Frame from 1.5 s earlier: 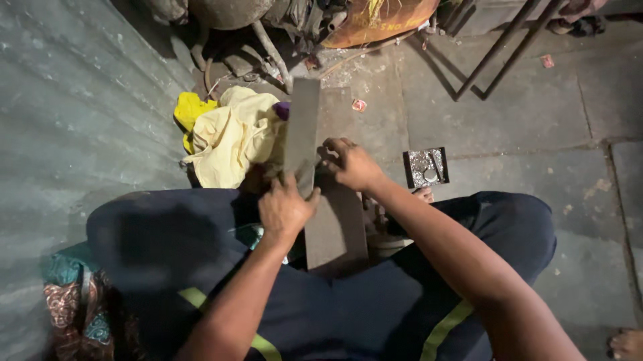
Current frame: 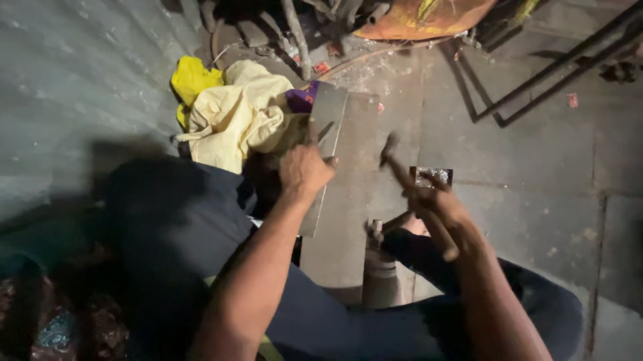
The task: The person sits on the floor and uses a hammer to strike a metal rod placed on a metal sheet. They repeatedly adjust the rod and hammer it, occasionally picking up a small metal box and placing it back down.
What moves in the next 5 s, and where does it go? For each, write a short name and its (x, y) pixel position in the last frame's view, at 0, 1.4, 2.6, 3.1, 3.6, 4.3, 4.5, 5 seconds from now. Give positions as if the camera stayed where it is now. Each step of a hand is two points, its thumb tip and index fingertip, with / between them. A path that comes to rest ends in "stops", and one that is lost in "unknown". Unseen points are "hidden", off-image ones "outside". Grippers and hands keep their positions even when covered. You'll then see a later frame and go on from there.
wooden-handled ball-peen hammer: (414, 193) (380, 150) (382, 146) (407, 134) (381, 132) (395, 193) (359, 272) (352, 273)
thin metal punch rod: (321, 135) (286, 56) (294, 61) (324, 76) (333, 88) (328, 86) (330, 82) (325, 86)
left hand: (335, 160)/(307, 120) (305, 70)/(309, 73) (311, 68)/(305, 66) (323, 91)/(323, 81) (322, 99)/(326, 87) (326, 94)/(325, 84) (332, 89)/(329, 82) (326, 89)/(326, 84)
right hand: (417, 195)/(412, 189) (376, 167)/(373, 164) (380, 164)/(374, 160) (398, 167)/(401, 141) (383, 177)/(394, 138) (405, 232)/(407, 202) (395, 300)/(387, 270) (381, 308)/(389, 290)

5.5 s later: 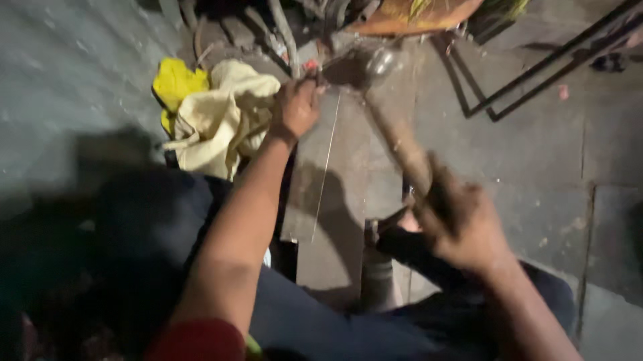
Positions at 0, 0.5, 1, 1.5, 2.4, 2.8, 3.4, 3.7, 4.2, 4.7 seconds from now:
folded metal sheet: (310, 165) (310, 165) (310, 165) (310, 165) (310, 165) (310, 165) (310, 165) (298, 155) (297, 135) (295, 103)
wooden-handled ball-peen hammer: (410, 155) (420, 118) (376, 128) (401, 185) (373, 205) stops
thin metal punch rod: (315, 80) (317, 81) (312, 80) (299, 85) (221, 51) (222, 50) (264, 22) (259, 73) (286, 85) (287, 89)
left hand: (317, 92)/(317, 80) (315, 92)/(316, 81) (314, 95)/(315, 87) (310, 89)/(307, 88) (231, 62)/(223, 59) (238, 65)/(238, 77) (285, 32)/(276, 45) (294, 100)/(282, 90) (308, 126)/(283, 112) (306, 120)/(278, 101)
right hand: (407, 204)/(421, 160) (403, 159)/(428, 117) (381, 169)/(400, 132) (393, 185)/(402, 185) (418, 159)/(421, 158) (418, 166)/(420, 168) (401, 182)/(401, 180) (415, 173)/(414, 171) (447, 147)/(446, 144) (380, 181)/(376, 174)

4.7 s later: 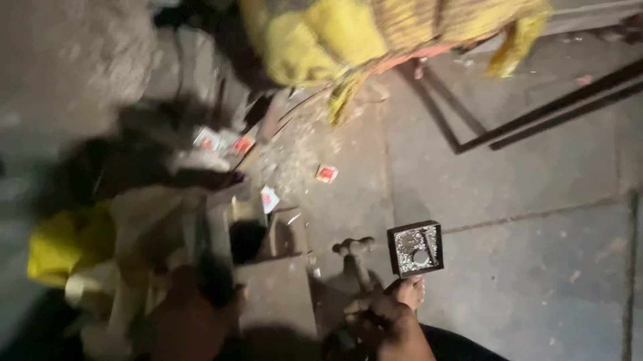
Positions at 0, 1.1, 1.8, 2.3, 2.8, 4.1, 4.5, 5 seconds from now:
folded metal sheet: (219, 266) (203, 316) (189, 335) (212, 320) (199, 312) (214, 285) (232, 287) (238, 285)
thin metal punch rod: (204, 246) (193, 255) (173, 284) (187, 311) (195, 299) (248, 287) (259, 292) (269, 287)
left hand: (240, 282)/(197, 266) (253, 317)/(189, 299) (245, 350)/(161, 321) outside/(180, 354) (247, 352)/(184, 346) (250, 344)/(217, 318) (258, 347)/(222, 323) (251, 341)/(228, 314)
right hand: (358, 324)/(352, 313) (231, 208)/(215, 205) (258, 218)/(239, 210) (276, 210)/(254, 199) (263, 212)/(241, 193) (316, 205)/(288, 197) (314, 199)/(290, 189) (335, 205)/(305, 192)

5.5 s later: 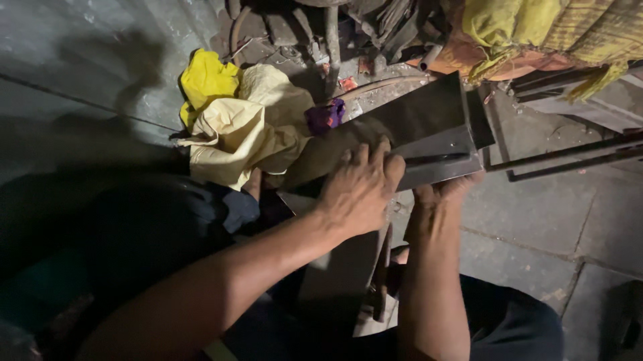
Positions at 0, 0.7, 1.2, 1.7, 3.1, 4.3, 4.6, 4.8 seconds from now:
folded metal sheet: (389, 152) (390, 151) (392, 154) (377, 134) (337, 200) (320, 183) (320, 187) (324, 183)
thin metal punch rod: (430, 160) (434, 163) (435, 168) (403, 130) (362, 156) (338, 120) (333, 119) (338, 115)
left hand: (377, 197)/(384, 162) (379, 199)/(384, 166) (378, 193)/(387, 164) (370, 177)/(368, 149) (362, 197)/(343, 161) (343, 180)/(316, 147) (340, 179)/(312, 145) (345, 173)/(316, 137)
right hand: (477, 155)/(453, 128) (466, 158)/(451, 136) (485, 176)/(467, 142) (425, 95)/(415, 81) (410, 127)/(407, 123) (384, 145)/(389, 129) (389, 143)/(392, 131) (413, 149)/(413, 143)

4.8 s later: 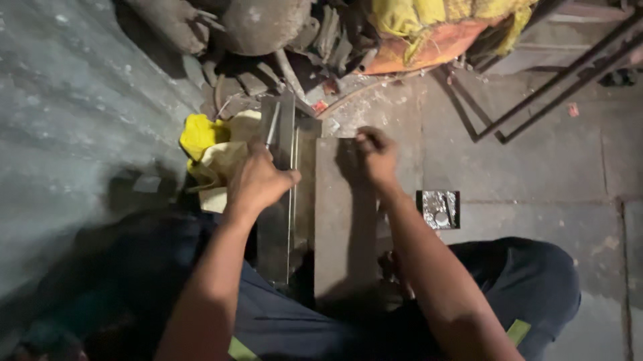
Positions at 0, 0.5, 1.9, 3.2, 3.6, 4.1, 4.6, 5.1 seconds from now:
folded metal sheet: (281, 189) (280, 171) (287, 158) (284, 162) (287, 156) (297, 180) (315, 188) (319, 179)
thin metal punch rod: (272, 128) (275, 124) (289, 132) (279, 131) (282, 128) (297, 138) (313, 151) (319, 146)
left hand: (294, 174)/(263, 153) (292, 173)/(268, 154) (299, 174)/(278, 154) (292, 176)/(268, 158) (297, 173)/(272, 155) (318, 182)/(289, 158) (332, 197)/(301, 172) (333, 198)/(303, 174)
right hand: (364, 138)/(363, 133) (439, 222)/(438, 223) (422, 216)/(424, 212) (426, 201)/(428, 200) (445, 192)/(442, 193) (373, 122)/(367, 118) (338, 126)/(325, 124) (360, 125)/(334, 123)

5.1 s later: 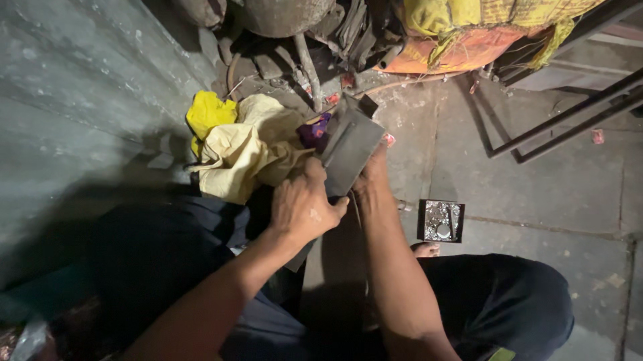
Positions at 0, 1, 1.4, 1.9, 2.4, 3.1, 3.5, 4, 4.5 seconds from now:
folded metal sheet: (332, 180) (333, 160) (307, 166) (304, 144) (360, 228) (352, 223) (351, 224) (354, 221) (357, 222)
thin metal punch rod: (336, 145) (351, 155) (312, 123) (304, 82) (375, 181) (364, 169) (365, 167) stops
left hand: (345, 201)/(316, 172) (343, 198)/(327, 174) (325, 176)/(292, 145) (321, 154)/(283, 112) (396, 229)/(362, 191) (387, 233)/(346, 186) stops
right hand: (380, 129)/(353, 124) (389, 132)/(366, 129) (391, 134)/(381, 139) (423, 151)/(416, 147) (416, 154)/(404, 145) (409, 157)/(393, 153) (413, 155)/(395, 148) (422, 161)/(397, 147) (420, 161)/(403, 151)

